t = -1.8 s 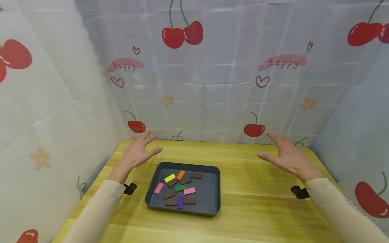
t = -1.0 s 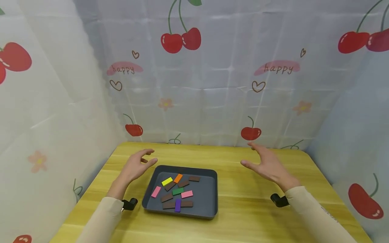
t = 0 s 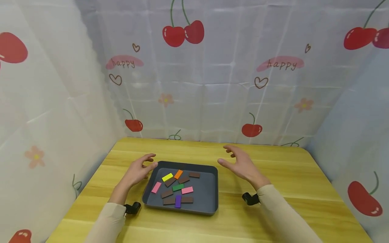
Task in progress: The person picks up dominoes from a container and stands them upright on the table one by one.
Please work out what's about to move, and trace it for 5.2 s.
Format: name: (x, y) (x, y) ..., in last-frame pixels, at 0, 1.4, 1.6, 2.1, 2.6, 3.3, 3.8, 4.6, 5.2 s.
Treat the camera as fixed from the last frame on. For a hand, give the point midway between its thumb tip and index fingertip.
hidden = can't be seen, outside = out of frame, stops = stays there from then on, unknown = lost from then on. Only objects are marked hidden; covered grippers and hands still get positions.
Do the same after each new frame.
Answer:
left hand: (158, 160) (158, 167) stops
right hand: (222, 154) (197, 163) (195, 164) (193, 168) (192, 171) (192, 173) (192, 176) (192, 177) (195, 171)

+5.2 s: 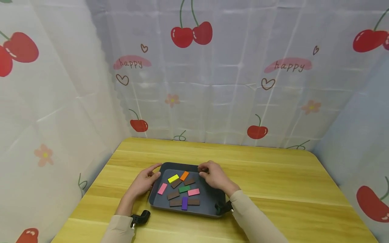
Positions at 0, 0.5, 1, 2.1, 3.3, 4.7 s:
brown domino: (204, 170) (212, 166) (224, 166) (238, 174) (244, 175) (244, 176)
right hand: (200, 172) (209, 168) (221, 166) (237, 173) (245, 174) (247, 175)

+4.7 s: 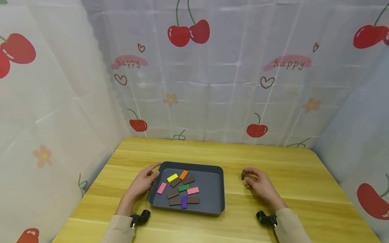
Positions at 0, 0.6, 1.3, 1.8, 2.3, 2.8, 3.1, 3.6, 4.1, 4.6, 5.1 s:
right hand: (246, 174) (248, 172) (231, 172) (218, 171) (205, 172) (200, 173) (197, 174) (192, 177) (190, 179) stops

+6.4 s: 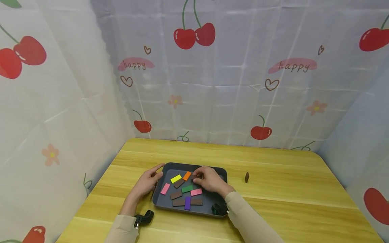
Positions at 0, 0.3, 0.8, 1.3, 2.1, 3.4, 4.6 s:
brown domino: (197, 177) (197, 175) (199, 170) (209, 167) (229, 171) (255, 174) (253, 178)
right hand: (195, 179) (195, 177) (198, 172) (205, 169) (226, 174) (253, 175) (253, 178)

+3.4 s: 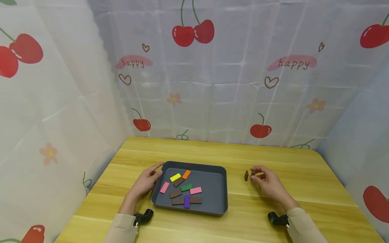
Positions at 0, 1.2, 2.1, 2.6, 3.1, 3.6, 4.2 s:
right hand: (253, 173) (252, 176) (253, 177) (253, 176) (255, 172) (251, 167) (232, 166)

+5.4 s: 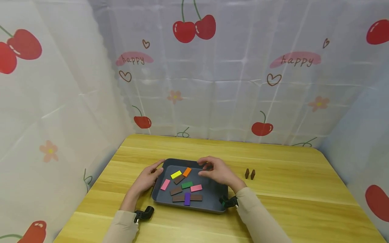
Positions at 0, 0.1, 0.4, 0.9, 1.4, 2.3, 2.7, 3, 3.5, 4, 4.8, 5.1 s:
pink domino: (196, 188) (196, 188) (196, 188) (196, 188) (196, 188) (196, 187) (196, 186) (196, 186) (196, 183) (200, 175) (215, 171) (224, 172)
right hand: (199, 168) (197, 170) (196, 174) (194, 182) (195, 186) (196, 188) (196, 188) (196, 188) (197, 185) (200, 177) (215, 174) (224, 175)

